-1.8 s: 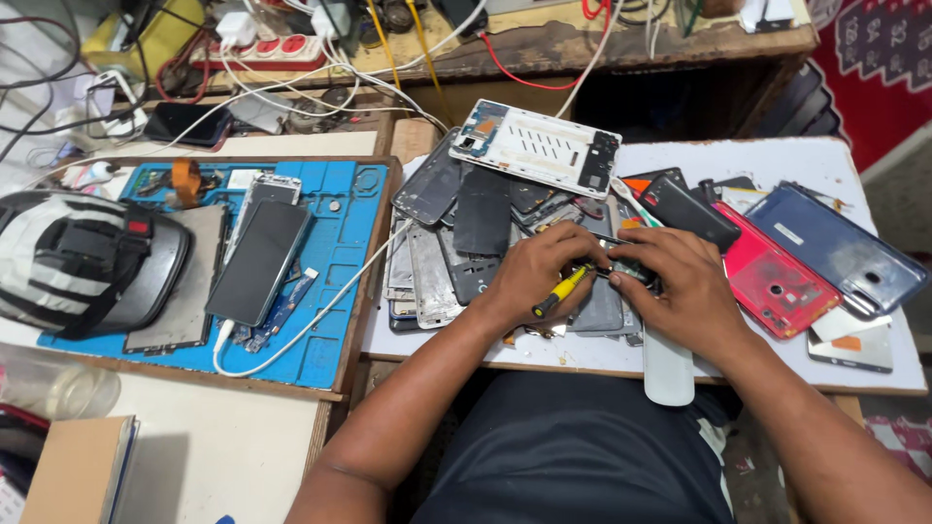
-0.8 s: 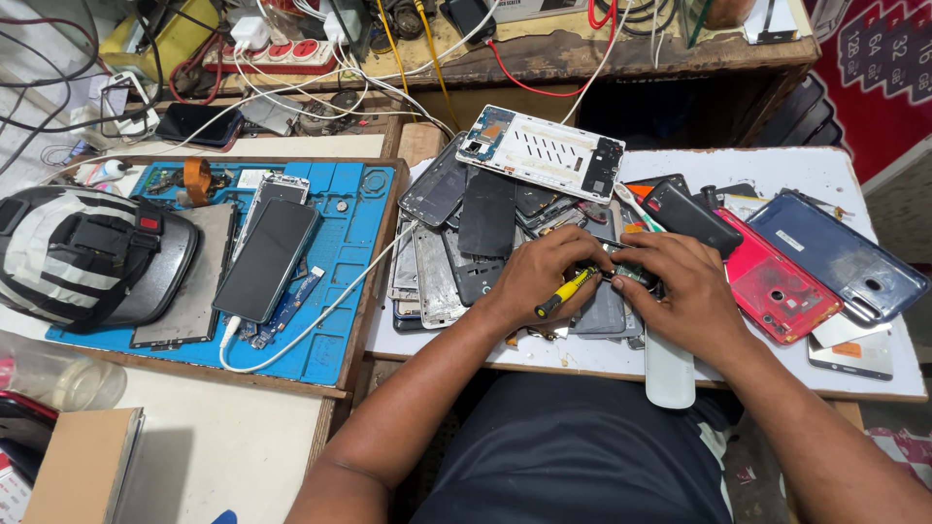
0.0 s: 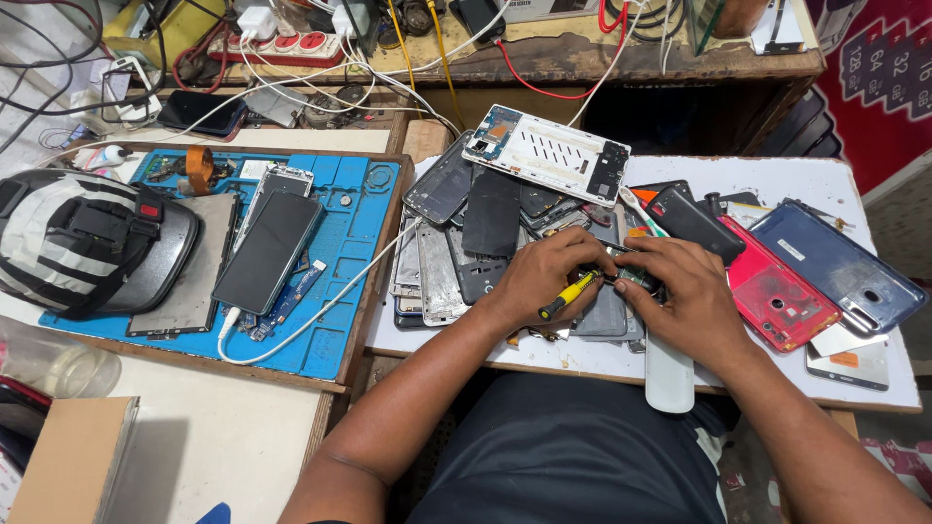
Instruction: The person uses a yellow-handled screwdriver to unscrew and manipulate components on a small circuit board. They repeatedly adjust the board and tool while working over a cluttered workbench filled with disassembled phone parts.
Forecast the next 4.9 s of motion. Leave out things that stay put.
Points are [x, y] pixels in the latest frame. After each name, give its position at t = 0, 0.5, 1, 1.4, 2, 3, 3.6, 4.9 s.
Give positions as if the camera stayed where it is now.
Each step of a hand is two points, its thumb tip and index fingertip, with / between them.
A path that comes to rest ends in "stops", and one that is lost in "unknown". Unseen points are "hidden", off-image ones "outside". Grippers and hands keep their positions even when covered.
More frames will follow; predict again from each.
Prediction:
right hand: [620, 291]/[623, 259] [623, 288]/[626, 257] [632, 293]/[634, 263] [629, 293]/[632, 264] [626, 292]/[629, 264] [622, 292]/[628, 269] [624, 295]/[628, 270] [623, 296]/[634, 282]

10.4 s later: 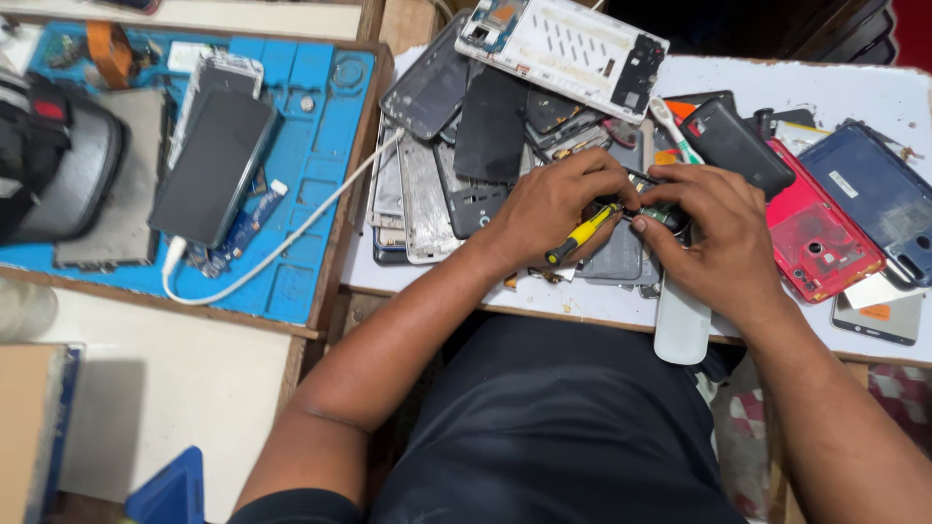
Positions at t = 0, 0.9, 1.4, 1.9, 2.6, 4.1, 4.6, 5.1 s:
yellow-handled screwdriver: [581, 234] [586, 228] [587, 227] [588, 225] [591, 225] [594, 221] stops
left hand: [617, 220]/[628, 201] [605, 219]/[611, 196] [607, 219]/[614, 196] [607, 217]/[613, 192] [605, 214]/[613, 193] [599, 212]/[630, 176] [603, 211]/[626, 184] [610, 200]/[631, 176]

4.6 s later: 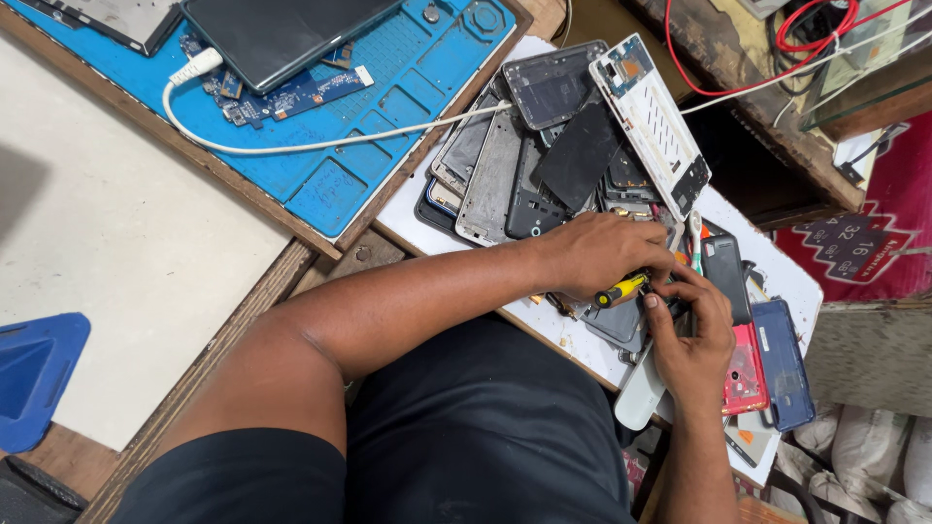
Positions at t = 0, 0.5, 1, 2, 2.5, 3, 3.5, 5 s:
left hand: [631, 285]/[666, 275] [645, 279]/[674, 271] [648, 280]/[665, 271] [651, 277]/[665, 266] [652, 273]/[676, 263] stops
right hand: [650, 299]/[664, 290] [655, 299]/[668, 294] [657, 297]/[673, 296] [659, 298]/[675, 299] [663, 313]/[675, 306] stops

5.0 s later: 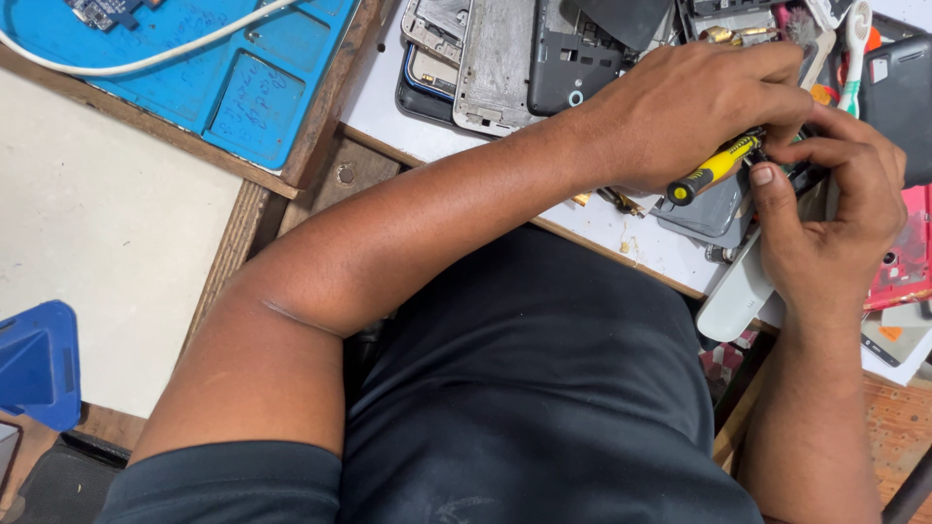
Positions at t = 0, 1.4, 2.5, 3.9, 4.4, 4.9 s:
left hand: [757, 136]/[815, 111] [748, 142]/[765, 139] [759, 138]/[762, 133] [762, 152]/[758, 139] [761, 154]/[756, 138] [763, 145]/[763, 135]
right hand: [766, 187]/[788, 177] [746, 164]/[779, 159] [759, 174]/[784, 168] [756, 165]/[780, 159] [765, 163]/[787, 166] [767, 168]/[793, 167]

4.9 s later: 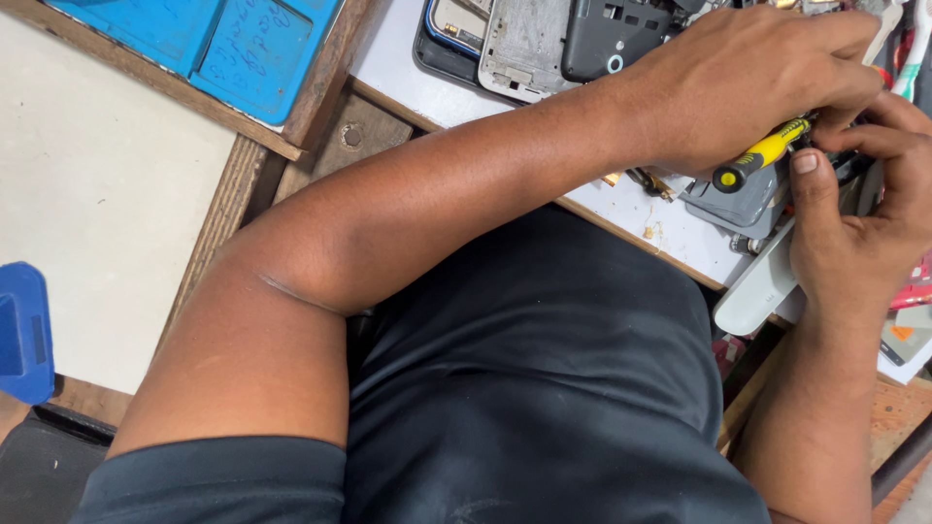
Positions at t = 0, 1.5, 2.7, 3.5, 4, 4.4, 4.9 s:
left hand: [806, 125]/[810, 114] [807, 122]/[812, 107] [809, 130]/[811, 110] [802, 125]/[806, 113] [804, 136]/[802, 115] [775, 136]/[804, 124] [770, 142]/[798, 121]
right hand: [804, 152]/[832, 152] [805, 172]/[829, 156] [803, 148]/[837, 146] [804, 159]/[837, 144] [800, 153]/[834, 141] [797, 154]/[823, 145] [794, 151]/[820, 134]

